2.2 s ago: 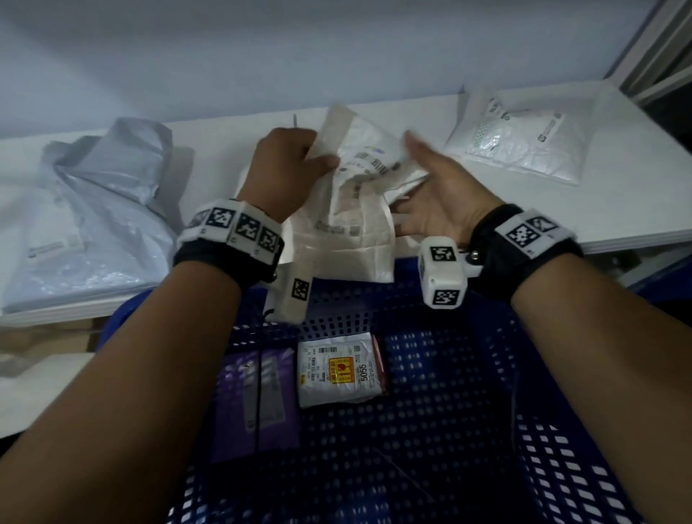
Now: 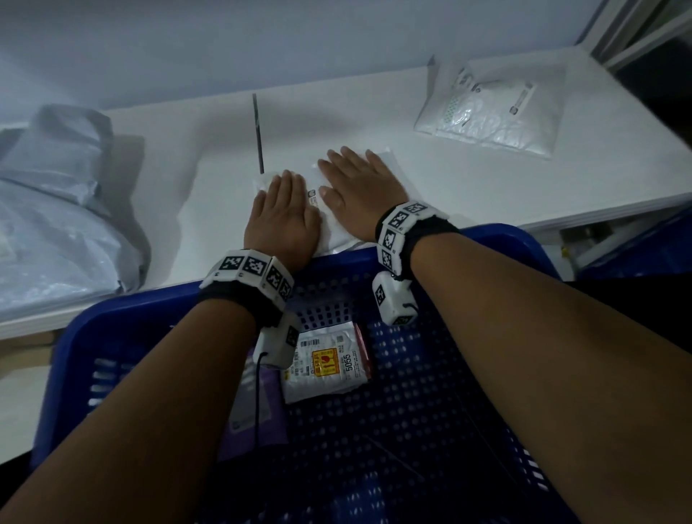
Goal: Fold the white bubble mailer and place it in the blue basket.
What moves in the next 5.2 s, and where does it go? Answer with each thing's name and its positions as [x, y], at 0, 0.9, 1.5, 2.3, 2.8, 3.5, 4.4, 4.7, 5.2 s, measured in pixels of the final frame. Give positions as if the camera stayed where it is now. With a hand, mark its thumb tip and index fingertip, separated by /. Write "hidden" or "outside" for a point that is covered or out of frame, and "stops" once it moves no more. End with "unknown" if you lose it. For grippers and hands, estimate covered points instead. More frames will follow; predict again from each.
white bubble mailer: [330, 205] [335, 205] [346, 197] [340, 205] [308, 199] [330, 206] [339, 205] [343, 203] [334, 190]
left hand: [309, 202]/[295, 173] [311, 205]/[297, 173] [319, 225]/[302, 183] [312, 210]/[297, 176] [377, 182]/[364, 158] [292, 193]/[277, 167] [291, 194]/[266, 164] [276, 189]/[260, 204] [249, 175]/[253, 186]
right hand: [325, 187]/[324, 160] [356, 188]/[352, 158] [284, 205]/[274, 185] [358, 182]/[366, 152] [363, 199]/[367, 151] [351, 181]/[358, 148] [370, 184]/[377, 155] [395, 171]/[407, 167] [399, 176]/[405, 159]

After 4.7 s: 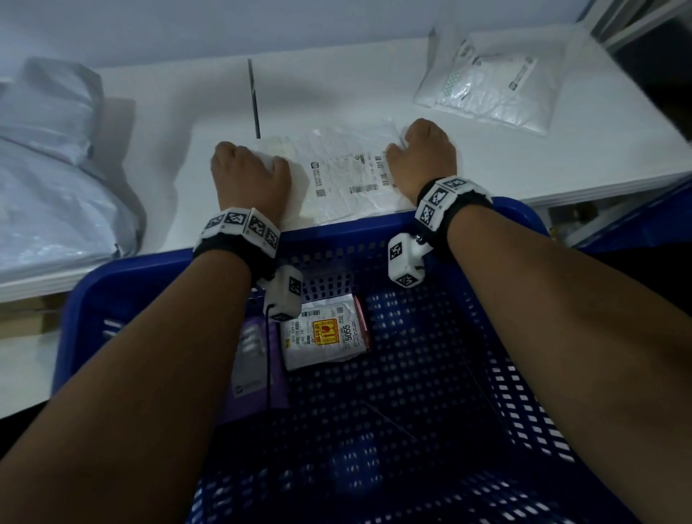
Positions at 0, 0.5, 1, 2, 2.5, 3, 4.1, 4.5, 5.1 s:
white bubble mailer: [341, 175] [333, 162] [332, 166] [344, 356] [337, 375] [307, 383] [430, 347] [430, 347] [408, 363]
stack of small packets with yellow sticker: [325, 332] [325, 332] [325, 332] [325, 332] [325, 332] [325, 332] [335, 339] stops
left hand: [274, 158]/[257, 174] [247, 142]/[251, 154] [255, 177]/[257, 188] [325, 356]/[306, 323] [292, 366]/[283, 364] [263, 368]/[258, 365] [329, 337]/[308, 336] [328, 337]/[312, 338] [320, 333]/[325, 331]
right hand: [393, 144]/[406, 141] [398, 149]/[404, 132] [391, 165]/[389, 166] [385, 318]/[379, 308] [394, 356]/[396, 359] [352, 371]/[355, 375] [462, 365]/[488, 348] [480, 346]/[482, 365] [445, 348]/[444, 352]

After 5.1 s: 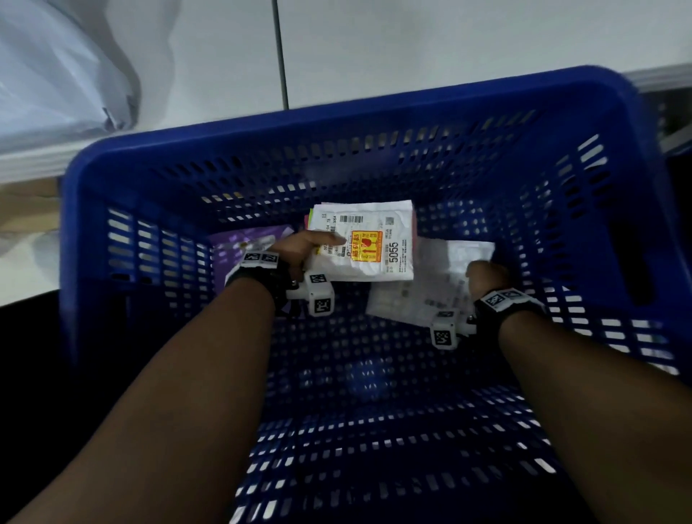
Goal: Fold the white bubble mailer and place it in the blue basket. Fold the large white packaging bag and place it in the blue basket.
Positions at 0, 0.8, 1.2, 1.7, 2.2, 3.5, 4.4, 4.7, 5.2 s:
white bubble mailer: [432, 281] [374, 303] [358, 292] stops
large grey-white packaging bag: [54, 76] [54, 76] [54, 76] [54, 76] [54, 76] outside outside outside outside
stack of small packets with yellow sticker: [362, 243] [362, 261] [340, 249] stops
left hand: [341, 243]/[347, 241] [350, 253]/[331, 254] [325, 247]/[289, 235] [323, 211]/[316, 213] [347, 81]/[342, 111] [311, 67]/[324, 71] [332, 39]/[340, 53] [315, 31]/[330, 48] outside
right hand: [475, 268]/[473, 273] [380, 268]/[384, 258] [363, 256]/[371, 241] [362, 220]/[372, 207] [370, 110]/[364, 99] [338, 175]/[362, 83] outside outside outside

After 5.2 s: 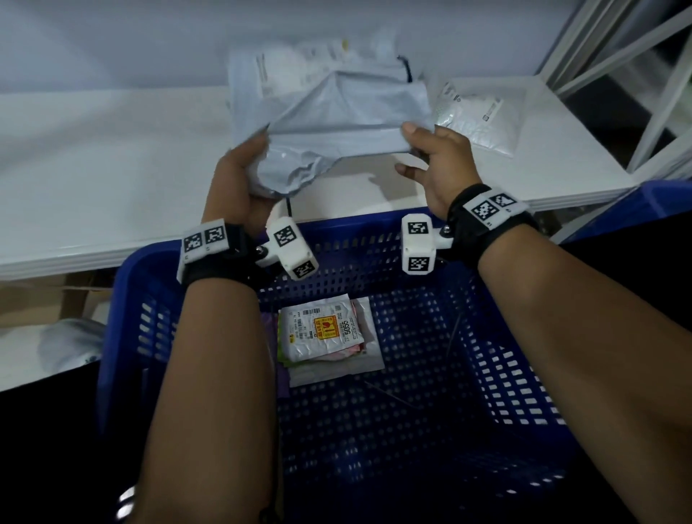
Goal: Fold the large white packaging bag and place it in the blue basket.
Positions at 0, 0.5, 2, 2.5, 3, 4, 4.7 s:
large grey-white packaging bag: [324, 108] [318, 174] [311, 174] [314, 174] stops
left hand: [275, 149]/[292, 137] [278, 183]/[265, 196] unknown
right hand: [401, 131]/[402, 132] [389, 192]/[393, 193] [302, 164]/[300, 149] [336, 171]/[336, 148] [336, 173]/[336, 149] [336, 174]/[335, 151] [324, 173]/[331, 159]

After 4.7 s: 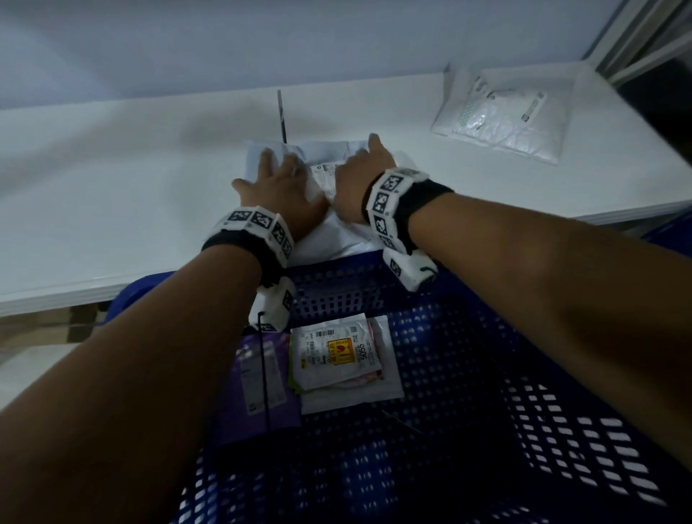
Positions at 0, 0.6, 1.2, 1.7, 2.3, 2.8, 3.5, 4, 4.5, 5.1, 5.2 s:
large grey-white packaging bag: [327, 200] [325, 199] [332, 187] [325, 187] [328, 167] [324, 188] [325, 188] [322, 189] [328, 182] [326, 188] [328, 190]
left hand: [329, 194]/[304, 162] [328, 190]/[301, 168] [291, 164]/[293, 151] [299, 208]/[286, 172] [308, 208]/[296, 179] [299, 209]/[294, 184] [297, 209]/[294, 184] [297, 210]/[293, 185] [296, 206]/[295, 185] [294, 193]/[240, 169] [290, 200]/[250, 191]
right hand: [334, 189]/[343, 171] [335, 171]/[344, 148] [273, 229]/[287, 189] [368, 197]/[375, 170] [252, 154]/[270, 139] [358, 153]/[374, 131] [380, 197]/[390, 170] [333, 205]/[341, 175] [304, 200]/[306, 182] [378, 193]/[390, 191] [381, 191]/[394, 189]

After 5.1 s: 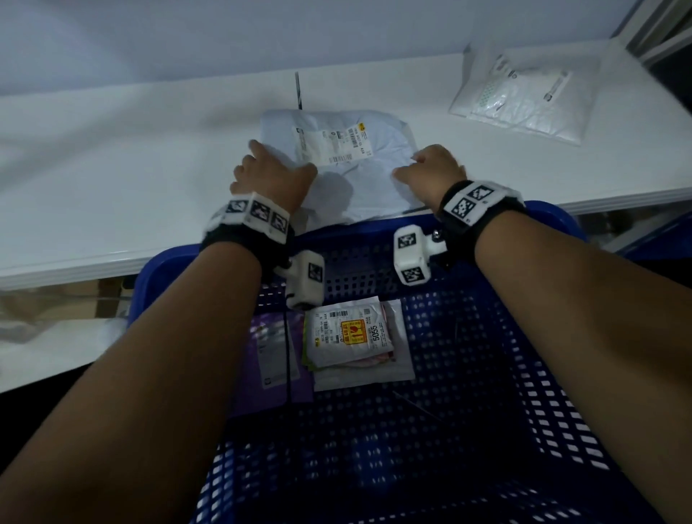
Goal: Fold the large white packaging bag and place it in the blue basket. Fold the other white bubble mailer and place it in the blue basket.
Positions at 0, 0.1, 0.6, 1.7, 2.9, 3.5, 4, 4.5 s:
large grey-white packaging bag: [342, 167] [344, 169] [353, 174] [290, 360] [300, 370] [290, 374] stops
puffy white bubble mailer: [527, 95] [527, 95] [527, 95] [527, 95] [527, 95] [527, 95] [527, 95] [438, 126]
left hand: [310, 172]/[258, 148] [306, 179]/[267, 171] [323, 189]/[300, 192] [245, 379]/[241, 362] [320, 355]/[317, 321] [465, 216]/[458, 224] [507, 187]/[489, 157] [440, 167]/[390, 129]
right hand: [394, 173]/[406, 172] [397, 171]/[410, 168] [428, 194]/[435, 188] [330, 354]/[332, 353] [330, 350]/[324, 340] [522, 168]/[512, 169] [558, 154]/[570, 136] [506, 172]/[503, 176]

